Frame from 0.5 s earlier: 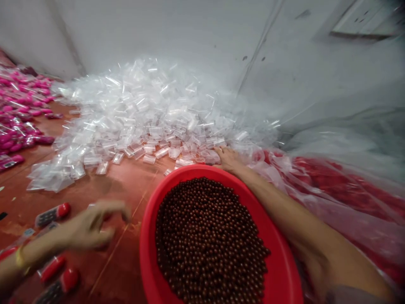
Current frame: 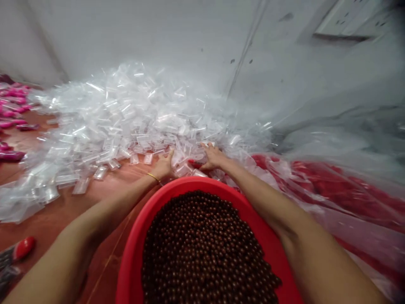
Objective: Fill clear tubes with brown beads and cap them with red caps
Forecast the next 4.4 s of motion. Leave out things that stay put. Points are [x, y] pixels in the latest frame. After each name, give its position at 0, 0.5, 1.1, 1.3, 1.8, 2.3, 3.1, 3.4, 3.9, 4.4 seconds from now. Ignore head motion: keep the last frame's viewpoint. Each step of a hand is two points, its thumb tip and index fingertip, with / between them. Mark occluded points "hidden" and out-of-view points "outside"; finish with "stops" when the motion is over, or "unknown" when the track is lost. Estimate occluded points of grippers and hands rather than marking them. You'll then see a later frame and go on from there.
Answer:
bunch of empty clear tubes: [187, 158] [201, 152] [206, 227] [211, 239] [196, 230] stops
clear tube with red cap: [195, 162] [206, 154] [219, 237] [224, 247] [147, 250] [117, 276] outside stops
clear plastic tube: hidden hidden hidden hidden hidden hidden outside outside outside [232, 274]
left hand: [179, 178]/[173, 151] [195, 167]/[196, 139] [192, 235]/[208, 220] [213, 262]/[215, 234] [145, 293]/[137, 269] unknown

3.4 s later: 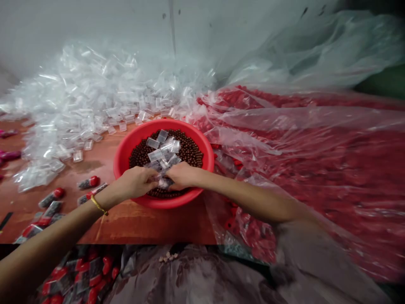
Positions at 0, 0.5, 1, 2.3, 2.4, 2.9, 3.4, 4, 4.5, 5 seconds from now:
clear plastic tube: [162, 181] [171, 169] [179, 159] [172, 153] [173, 154] [172, 157] [167, 153] [169, 157] [170, 160] [178, 174]
red cap: hidden hidden hidden [193, 153] [195, 151] [192, 151] [187, 155] [177, 150] [177, 157] [186, 174]
left hand: [156, 181]/[155, 184] [167, 181]/[161, 183] [187, 165]/[185, 163] [181, 161]/[182, 153] [180, 160]/[182, 153] [180, 163]/[181, 158] [177, 158]/[178, 154] [182, 165]/[179, 163] [179, 171]/[181, 167] [181, 182]/[180, 182]
right hand: [171, 185]/[172, 181] [202, 142]/[200, 140] [221, 163]/[220, 159] [191, 158]/[192, 162] [192, 154]/[192, 157] [190, 145]/[189, 147] [186, 157]/[183, 149] [184, 153]/[174, 141] [183, 166]/[172, 153] [184, 137]/[168, 138]

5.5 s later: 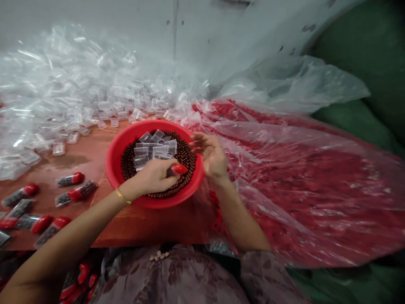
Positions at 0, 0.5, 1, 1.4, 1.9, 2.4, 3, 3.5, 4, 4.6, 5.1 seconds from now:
clear plastic tube: [171, 171] [69, 184] hidden hidden hidden [70, 188] stops
red cap: [180, 169] [81, 178] hidden hidden hidden [82, 183] stops
clear plastic tube: hidden hidden [145, 172] [157, 171] [171, 167] [174, 159] [171, 162] [168, 157] [167, 159] [169, 166] [164, 165]
red cap: hidden hidden [216, 166] [195, 166] [196, 164] [202, 155] [181, 158] [175, 152] [172, 153] [175, 163] [168, 162]
left hand: [174, 176]/[174, 175] [82, 182]/[84, 166] [145, 169]/[150, 173] [155, 175]/[151, 176] [179, 166]/[177, 168] [177, 164]/[180, 161] [173, 172]/[176, 167] [170, 167]/[172, 163] [170, 168]/[172, 162] [172, 174]/[172, 169] [169, 171]/[170, 167]
right hand: [211, 139]/[191, 139] [202, 177]/[198, 174] [218, 174]/[215, 171] [201, 172]/[196, 170] [201, 171]/[196, 168] [201, 161]/[198, 163] [172, 167]/[178, 161] [175, 153]/[175, 151] [179, 160]/[171, 147] [181, 170]/[171, 157] [176, 169]/[165, 154]

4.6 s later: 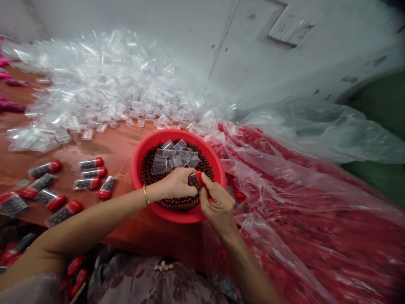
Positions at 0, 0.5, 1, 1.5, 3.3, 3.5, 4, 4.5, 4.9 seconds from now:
clear plastic tube: [194, 180] [186, 177] [187, 176] [200, 187] hidden hidden hidden hidden [88, 197]
red cap: [200, 178] [191, 175] [191, 176] [205, 187] hidden hidden hidden hidden [99, 192]
clear plastic tube: hidden hidden hidden hidden hidden [171, 184] [189, 176] [199, 171] [196, 170]
red cap: hidden hidden hidden hidden [238, 203] [243, 208] [244, 204] [220, 182] [202, 178]
left hand: [193, 189]/[194, 184] [191, 185]/[193, 181] [189, 185]/[192, 182] [194, 197]/[191, 196] [165, 185]/[162, 183] [168, 192]/[160, 193] [196, 179]/[195, 180] [205, 182]/[203, 178] [203, 176]/[200, 173]
right hand: [205, 188]/[200, 172] [200, 185]/[195, 168] [196, 185]/[192, 165] [210, 160]/[197, 153] [230, 203]/[226, 203] [234, 206]/[231, 206] [237, 202]/[231, 200] [228, 178]/[229, 179] [210, 177]/[201, 174]

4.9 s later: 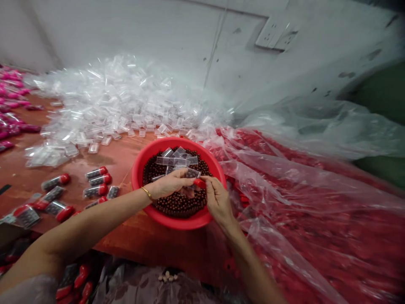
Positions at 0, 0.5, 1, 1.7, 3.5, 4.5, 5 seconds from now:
clear plastic tube: [192, 176] [191, 175] [191, 174] [191, 179] [110, 204] [108, 211] [108, 214]
red cap: [200, 183] [208, 174] [203, 166] [195, 169] [116, 201] [117, 213] [117, 213]
clear plastic tube: hidden hidden hidden hidden hidden [194, 180] [198, 171]
red cap: hidden hidden hidden hidden hidden [224, 189] [219, 171]
left hand: [199, 181]/[198, 178] [191, 184]/[193, 177] [190, 182]/[192, 177] [193, 187]/[195, 180] [120, 199]/[129, 190] [202, 184]/[196, 185] [204, 180]/[207, 175]
right hand: [207, 181]/[198, 179] [213, 172]/[207, 173] [200, 169]/[195, 167] [200, 169]/[192, 166] [227, 215]/[227, 214] [220, 191]/[218, 189] [226, 174]/[217, 173]

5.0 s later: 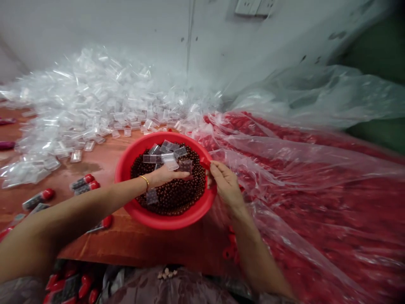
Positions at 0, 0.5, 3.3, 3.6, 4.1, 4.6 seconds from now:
red cap: [206, 163] [187, 163] hidden hidden hidden hidden
clear plastic tube: hidden hidden [145, 181] [157, 195] [177, 177] [183, 169]
handful of red caps: hidden hidden [232, 182] [245, 189] [233, 197] [226, 184]
left hand: [191, 175]/[195, 169] [187, 173]/[187, 174] [144, 191]/[146, 195] [153, 197]/[155, 197] [183, 178]/[181, 183] [186, 179]/[188, 169]
right hand: [212, 166]/[204, 165] [193, 168]/[185, 158] [228, 182]/[227, 181] [242, 189]/[239, 187] [230, 191]/[227, 193] [222, 182]/[217, 182]

